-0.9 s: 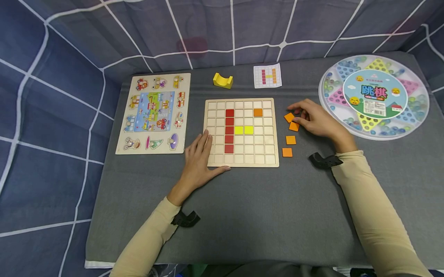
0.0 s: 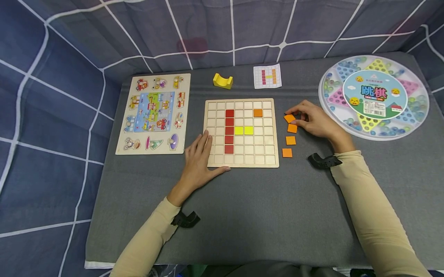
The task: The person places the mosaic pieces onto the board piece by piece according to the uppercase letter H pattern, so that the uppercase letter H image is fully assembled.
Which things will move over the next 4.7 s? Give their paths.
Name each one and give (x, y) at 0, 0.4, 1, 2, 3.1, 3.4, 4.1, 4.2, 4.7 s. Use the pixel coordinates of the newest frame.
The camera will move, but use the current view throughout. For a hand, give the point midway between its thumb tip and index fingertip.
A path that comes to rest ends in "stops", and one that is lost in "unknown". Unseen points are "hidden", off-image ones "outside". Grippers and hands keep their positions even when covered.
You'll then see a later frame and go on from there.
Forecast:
orange square tile: (289, 119) (290, 119) (290, 119) (286, 118) (260, 120) stops
right hand: (289, 117) (289, 117) (290, 117) (286, 117) (259, 122) stops

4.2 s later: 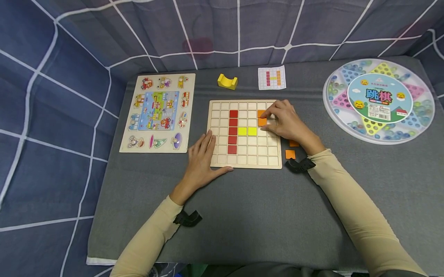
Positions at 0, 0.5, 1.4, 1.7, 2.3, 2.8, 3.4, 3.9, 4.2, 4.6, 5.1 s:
right hand: (261, 123) (261, 123) (261, 123) (261, 124) (266, 126) (286, 130) (296, 131) stops

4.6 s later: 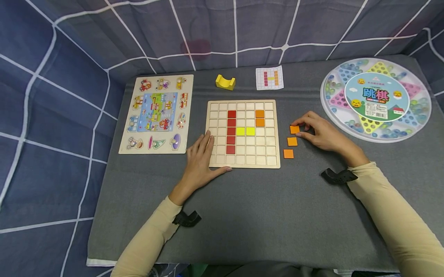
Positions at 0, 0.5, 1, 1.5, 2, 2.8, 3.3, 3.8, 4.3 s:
orange square tile: (294, 130) (295, 129) (295, 131) (286, 127) (266, 129) (260, 131) stops
right hand: (295, 129) (296, 129) (296, 130) (287, 128) (265, 130) (259, 133) stops

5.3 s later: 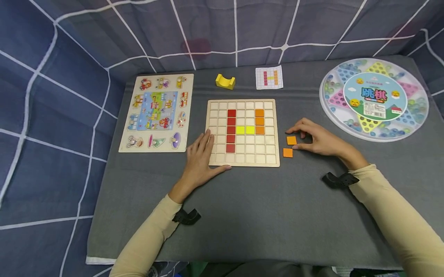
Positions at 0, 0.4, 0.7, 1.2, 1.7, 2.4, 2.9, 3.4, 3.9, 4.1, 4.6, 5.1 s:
orange square tile: (291, 140) (291, 140) (291, 140) (291, 140) (291, 140) (283, 135) (264, 138) (261, 138) stops
right hand: (290, 140) (292, 141) (292, 141) (292, 142) (292, 141) (284, 137) (264, 140) (260, 140) (259, 141) (259, 141) (258, 141) (263, 144)

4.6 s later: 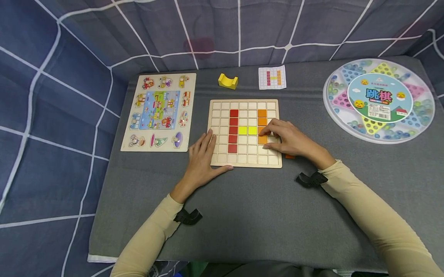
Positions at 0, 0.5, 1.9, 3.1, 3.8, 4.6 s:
orange square tile: (290, 157) hidden (290, 150) (290, 151) (281, 144) hidden
right hand: (260, 142) (265, 145) (288, 153) (288, 152) (279, 147) unknown

